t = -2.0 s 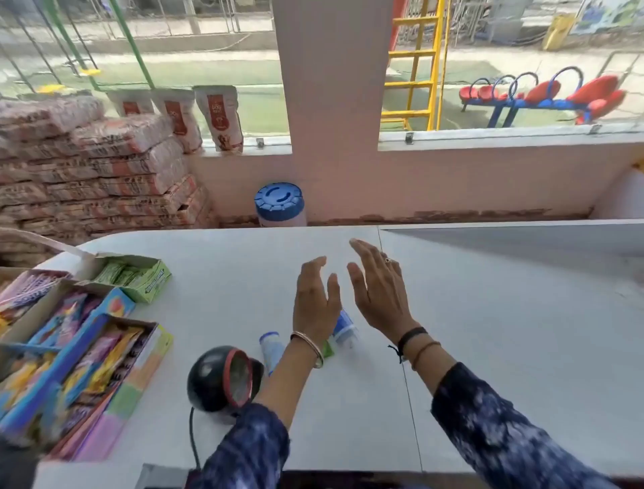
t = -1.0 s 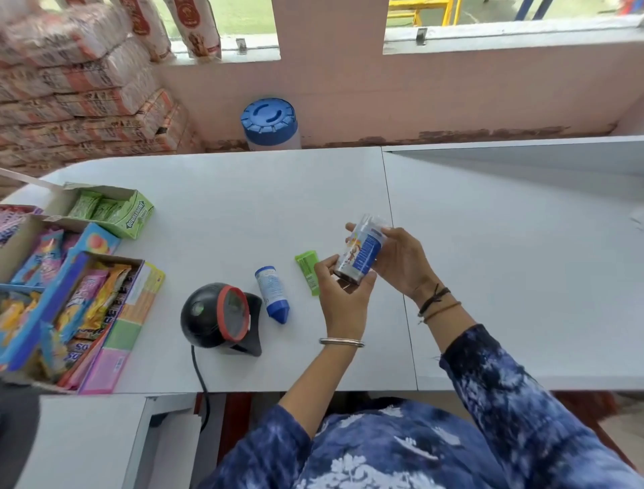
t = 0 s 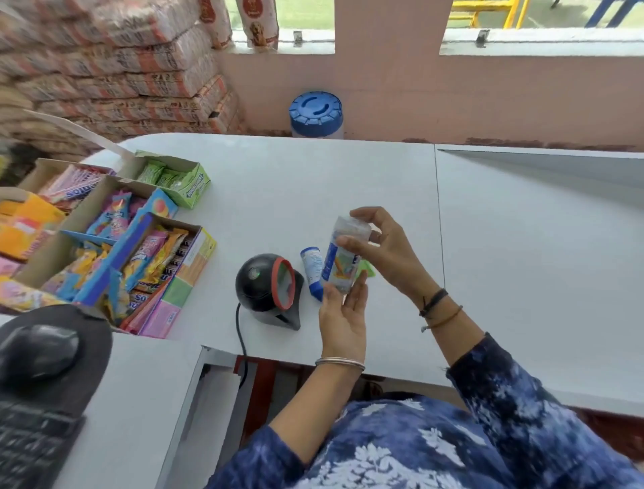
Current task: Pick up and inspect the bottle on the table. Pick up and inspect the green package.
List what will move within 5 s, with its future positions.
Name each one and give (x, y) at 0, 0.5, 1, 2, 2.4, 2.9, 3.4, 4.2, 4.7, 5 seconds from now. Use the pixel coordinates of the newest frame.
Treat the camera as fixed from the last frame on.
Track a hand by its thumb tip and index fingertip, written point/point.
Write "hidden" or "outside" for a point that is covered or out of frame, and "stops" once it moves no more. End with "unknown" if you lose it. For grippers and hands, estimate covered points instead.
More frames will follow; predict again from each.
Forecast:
clear-capped bottle with blue and white label: (345, 254) (316, 259) (401, 210) stops
small bottle with pointed blue cap: (313, 271) (314, 262) (314, 255) (393, 231) (321, 262) (366, 249) (417, 240) stops
small green packet: (367, 268) (367, 268) (367, 268) (367, 268) (367, 268) (367, 268) (364, 267) (403, 251) (339, 279) (315, 289)
left hand: (328, 279)/(338, 265) (299, 285)/(318, 269) (325, 282)/(313, 252) (405, 256)/(376, 245) (320, 284)/(323, 271) (341, 284)/(343, 274) (348, 273)/(346, 255) (400, 259)/(403, 249) (332, 275)/(348, 266) (319, 285)/(331, 270)
right hand: (340, 238)/(350, 217) (296, 255)/(318, 221) (387, 209)/(414, 188) (402, 229)/(384, 205) (320, 260)/(325, 237) (359, 253)/(368, 229) (409, 249)/(431, 226) (409, 237)/(413, 247) (342, 291)/(343, 275) (323, 306)/(322, 291)

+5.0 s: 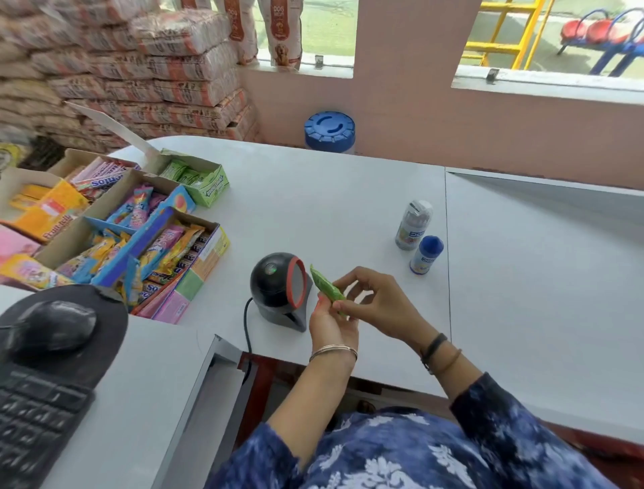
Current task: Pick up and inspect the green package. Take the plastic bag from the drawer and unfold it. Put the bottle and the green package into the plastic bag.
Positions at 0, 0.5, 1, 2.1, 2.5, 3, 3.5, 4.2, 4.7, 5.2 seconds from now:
small green packet: (328, 288) (410, 278) (415, 282) stops
white plastic bag with red print: (216, 415) (216, 415) (216, 415) (217, 438) (290, 488) (396, 183) (390, 136) (395, 176) (426, 146) (419, 157)
left hand: (331, 287)/(343, 274) (391, 297)/(401, 279) (374, 324)/(374, 311) outside outside/(272, 488) (390, 90)/(382, 89) (402, 111)/(403, 113) (390, 146)/(378, 148) (397, 142)/(385, 130) (396, 132)/(396, 133)
right hand: (335, 305)/(335, 292) (434, 301)/(426, 291) (403, 322)/(392, 310) outside outside (487, 109)/(488, 127) (423, 111)/(430, 110) (407, 144)/(414, 146) (473, 87)/(456, 77) (438, 180)/(443, 157)

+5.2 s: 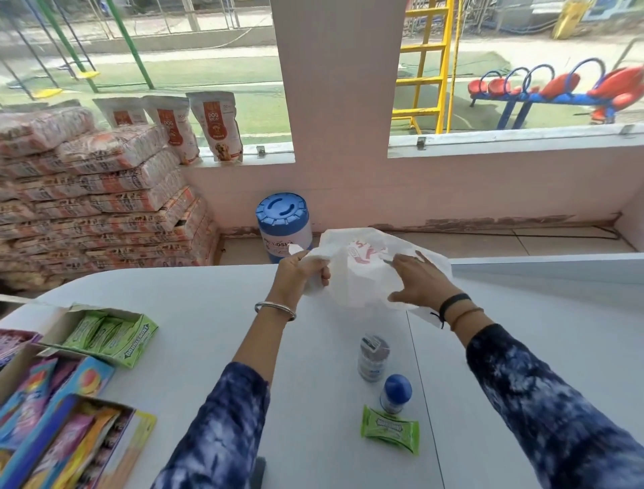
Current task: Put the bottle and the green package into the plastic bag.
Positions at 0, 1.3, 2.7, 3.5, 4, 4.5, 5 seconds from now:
clear-capped bottle with blue and white label: (372, 358) (360, 297) (358, 301) (358, 301) (358, 301) hidden hidden
small green packet: (390, 430) (390, 430) (391, 448) (321, 375) (321, 375) hidden hidden
white plastic bag with red print: (364, 267) (347, 289) (346, 295) (339, 289) (338, 286) (336, 226) (355, 323)
left hand: (330, 262)/(330, 265) (318, 294)/(331, 288) (316, 309)/(324, 302) (315, 321)/(323, 313) (323, 298)/(317, 299) (313, 114)/(303, 123) (342, 357)/(334, 344)
right hand: (388, 295)/(388, 265) (371, 297)/(369, 286) (378, 398)/(386, 376) (338, 315)/(335, 308) (373, 280)/(380, 297) (394, 119)/(389, 127) (381, 363)/(383, 351)

